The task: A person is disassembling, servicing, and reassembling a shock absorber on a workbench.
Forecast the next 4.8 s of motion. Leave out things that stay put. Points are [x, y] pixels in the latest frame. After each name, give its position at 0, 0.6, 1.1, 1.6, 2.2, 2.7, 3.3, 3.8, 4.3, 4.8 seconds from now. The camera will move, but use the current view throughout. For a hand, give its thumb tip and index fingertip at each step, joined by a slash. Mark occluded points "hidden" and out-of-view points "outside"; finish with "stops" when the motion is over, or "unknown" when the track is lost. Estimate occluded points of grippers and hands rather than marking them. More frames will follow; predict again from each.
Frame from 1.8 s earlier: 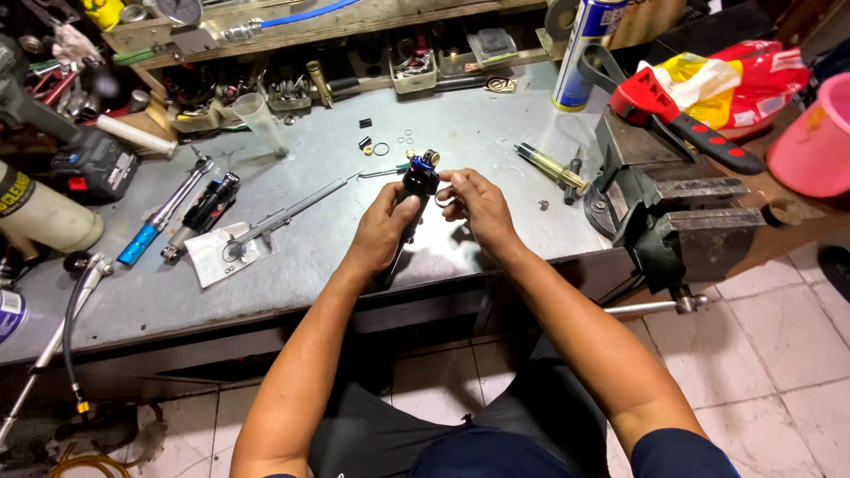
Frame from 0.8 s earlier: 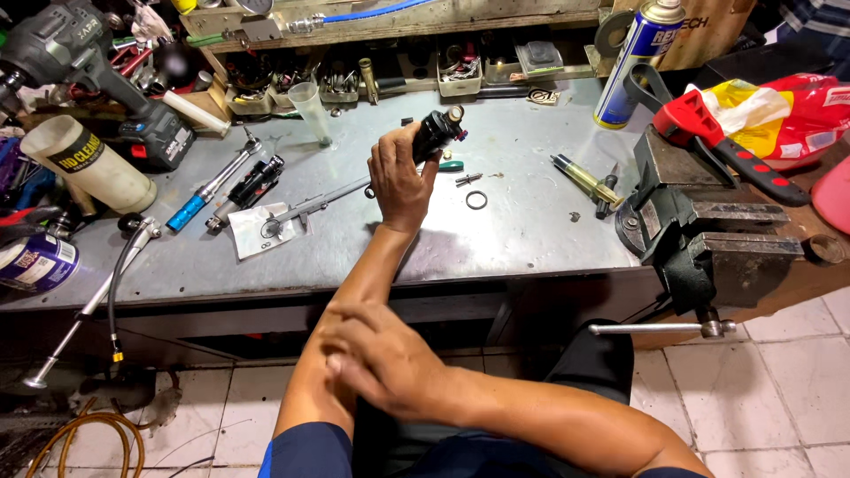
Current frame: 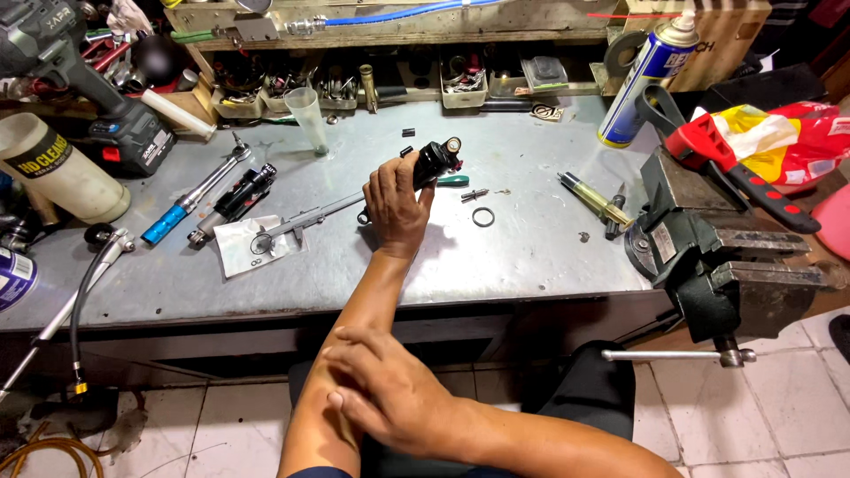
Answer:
black shock absorber with blue lever: [422, 167] [418, 166] [439, 171] [446, 178] [446, 179] [355, 180] [419, 173] [426, 171] [403, 177] [409, 173]
left hand: [429, 175]/[413, 154] [429, 175]/[408, 152] [450, 180]/[435, 153] [459, 189]/[441, 162] [460, 191]/[442, 163] [329, 171]/[344, 164] [399, 168]/[403, 161] [431, 170]/[406, 161] [387, 158]/[394, 176] [392, 155]/[405, 171]
right hand: [334, 396]/[328, 354] [371, 364]/[359, 347] [490, 181]/[487, 170] [480, 185]/[482, 177] [481, 184]/[482, 180] [483, 182]/[481, 182] [457, 203]/[466, 184] [456, 197]/[456, 179] [436, 230]/[450, 228] [432, 238]/[442, 232]

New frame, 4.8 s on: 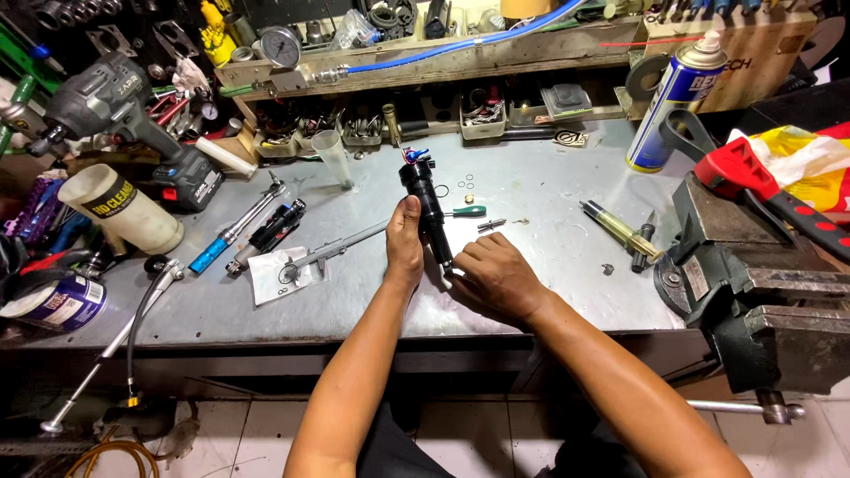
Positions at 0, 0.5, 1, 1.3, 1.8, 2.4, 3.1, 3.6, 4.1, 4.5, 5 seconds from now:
black shock absorber with blue lever: [428, 210] [428, 208] [425, 206] [427, 207] [432, 206] [431, 204] [448, 216] [655, 308] [698, 303] [696, 301] [686, 300]
steel vise handle: [737, 408] [737, 408] [737, 408] [737, 408] [737, 408] [737, 408] [737, 408] [737, 408] [739, 421] [756, 423] [784, 431]
left hand: [411, 193]/[425, 207] [411, 194]/[427, 207] [407, 196]/[421, 196] [411, 198]/[423, 197] [420, 198]/[431, 190] [420, 199]/[427, 187] [443, 202]/[455, 199] [658, 331]/[651, 294] [701, 321]/[681, 294] stops
right hand: [448, 275]/[458, 269] [447, 275]/[457, 265] [449, 273]/[457, 261] [446, 273]/[462, 260] [445, 276]/[463, 262] [445, 276]/[462, 262] [457, 287]/[465, 270] [625, 443]/[621, 433] [635, 430]/[639, 396] [643, 433]/[657, 387] [785, 438]/[796, 409]

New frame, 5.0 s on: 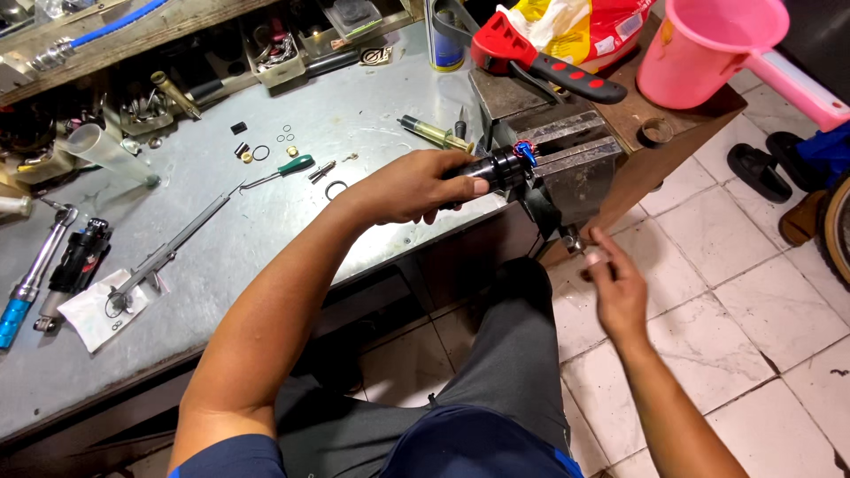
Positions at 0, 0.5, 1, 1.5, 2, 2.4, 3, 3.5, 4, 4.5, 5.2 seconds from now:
black shock absorber with blue lever: [471, 175] [458, 186] [458, 187] [466, 178] [475, 177] [466, 185] [457, 186] [456, 193] [475, 179] [278, 186] [268, 192]
steel vise handle: [584, 251] [575, 259] [565, 251] [565, 251] [565, 251] [565, 251] [565, 251] [565, 251] [561, 255] [527, 263] [527, 263]
left hand: [483, 187]/[478, 174] [358, 210]/[381, 199] [402, 233]/[402, 220] [392, 225]/[389, 226] [396, 228]/[384, 227] [395, 228]/[384, 233] [397, 223]/[396, 217] [414, 217]/[400, 184] [495, 209]/[470, 184] [282, 161]/[278, 158] [266, 178]/[257, 165]
right hand: [588, 257]/[593, 231] [555, 266]/[569, 252] [543, 281]/[547, 283] [406, 228]/[424, 215] [413, 225]/[419, 208] [386, 231]/[364, 203] [423, 203]/[408, 196] [494, 256]/[485, 244] [593, 237]/[569, 244] [379, 284]/[374, 267] [307, 221]/[300, 197]

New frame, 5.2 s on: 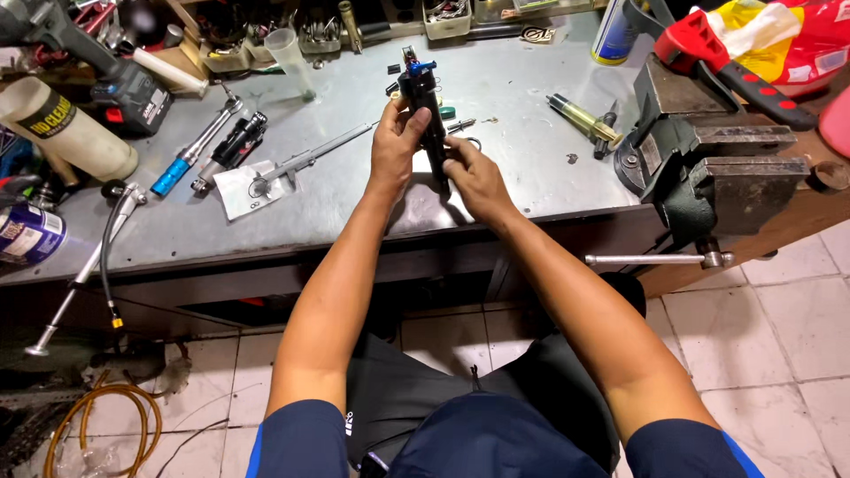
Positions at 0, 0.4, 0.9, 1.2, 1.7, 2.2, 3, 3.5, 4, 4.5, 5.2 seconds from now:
black shock absorber with blue lever: [425, 122] [429, 152] [416, 130] [400, 96] [395, 101] [406, 104] [410, 97] [413, 97] [397, 91] [387, 84] [377, 68]
left hand: [430, 108]/[421, 96] [415, 119]/[420, 121] [408, 107]/[411, 107] [391, 64]/[398, 72] [389, 70]/[387, 76] [403, 72]/[400, 70] [405, 67]/[402, 56] [411, 70]/[408, 59] [388, 62]/[391, 60] [368, 64]/[365, 71] [343, 58]/[357, 61]
right hand: [446, 160]/[443, 139] [453, 144]/[445, 132] [450, 150]/[446, 140] [455, 87]/[449, 85] [453, 75]/[452, 76] [444, 88]/[445, 86] [442, 98]/[449, 100] [441, 96]/[453, 102] [450, 88]/[454, 89] [444, 100]/[450, 97] [438, 70]/[439, 67]

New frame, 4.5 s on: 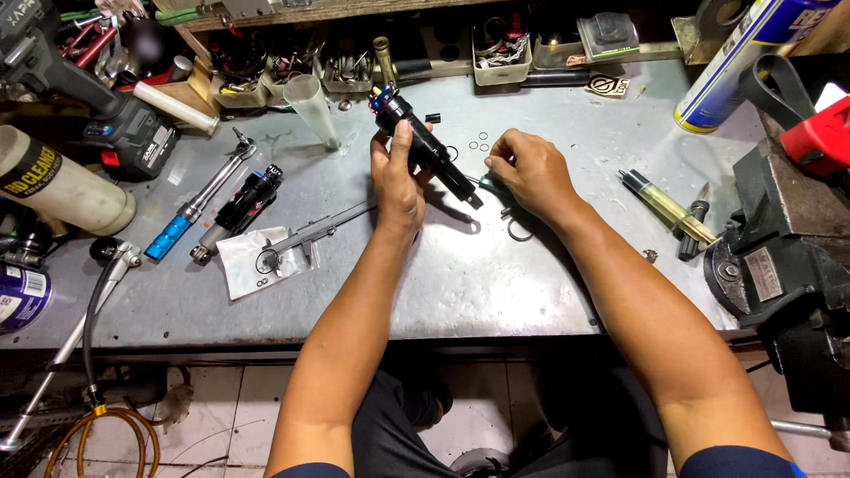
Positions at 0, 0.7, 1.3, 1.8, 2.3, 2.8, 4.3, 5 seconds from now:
black shock absorber with blue lever: [424, 146] [414, 134] [465, 138] [470, 175] [456, 162] [461, 142] [465, 155] [469, 156]
small brass bushing: hidden hidden hidden [495, 139] [518, 117] [509, 124] [490, 151] [496, 155]
left hand: [403, 123]/[397, 125] [373, 119]/[389, 116] [495, 161]/[483, 119] [488, 179]/[485, 134] [466, 115]/[470, 109] [491, 139]/[480, 121] [487, 157]/[475, 149] [492, 161]/[478, 152]
right hand: [489, 162]/[495, 159] [488, 139]/[489, 132] [514, 117]/[517, 117] [494, 131]/[496, 136] [521, 118]/[521, 107] [510, 125]/[521, 118] [490, 155]/[487, 137] [492, 155]/[493, 144]

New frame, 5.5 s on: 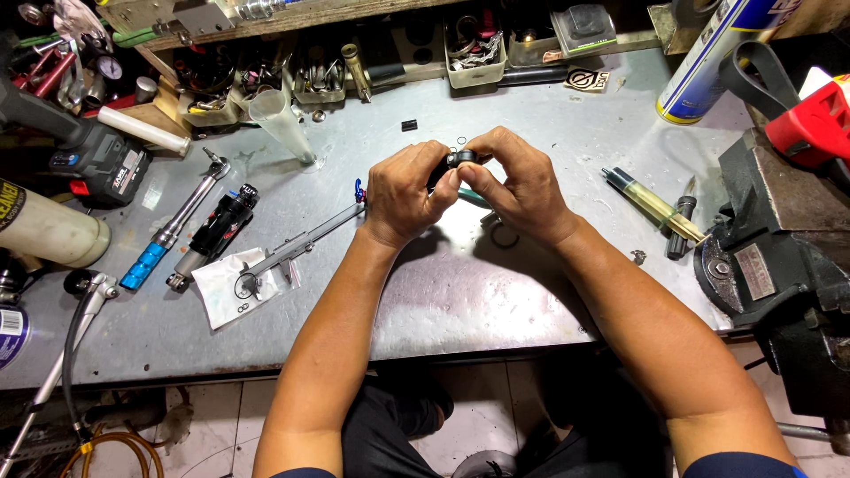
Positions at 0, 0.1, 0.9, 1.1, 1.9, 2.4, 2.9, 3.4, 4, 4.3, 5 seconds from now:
black shock absorber with blue lever: [441, 169] [441, 166] [442, 153] [451, 155] [363, 121] [395, 135] [428, 139] [443, 155] [446, 161] [447, 162] [448, 170]
small brass bushing: [465, 163] [462, 165] [474, 148] [476, 145] hidden hidden hidden hidden hidden hidden hidden
small brass bushing: [407, 162] [407, 162] [407, 162] [407, 162] [407, 162] [435, 148] [471, 129] [473, 149] [463, 154] [464, 157] [467, 165]
left hand: [461, 171]/[448, 166] [456, 172]/[445, 164] [466, 168]/[443, 141] [478, 168]/[451, 141] [380, 113]/[355, 90] [413, 129]/[393, 102] [448, 147]/[436, 112] [463, 158]/[452, 131] [467, 164]/[458, 140] [465, 166]/[459, 144] [464, 171]/[463, 150]
right hand: [463, 165]/[463, 153] [459, 169]/[458, 152] [492, 138]/[470, 147] [481, 145]/[476, 156] [484, 137]/[476, 136] [427, 150]/[428, 152] [474, 130]/[485, 122] [478, 149]/[487, 147] [469, 159]/[472, 157] [469, 156]/[473, 146] [469, 167]/[473, 153]

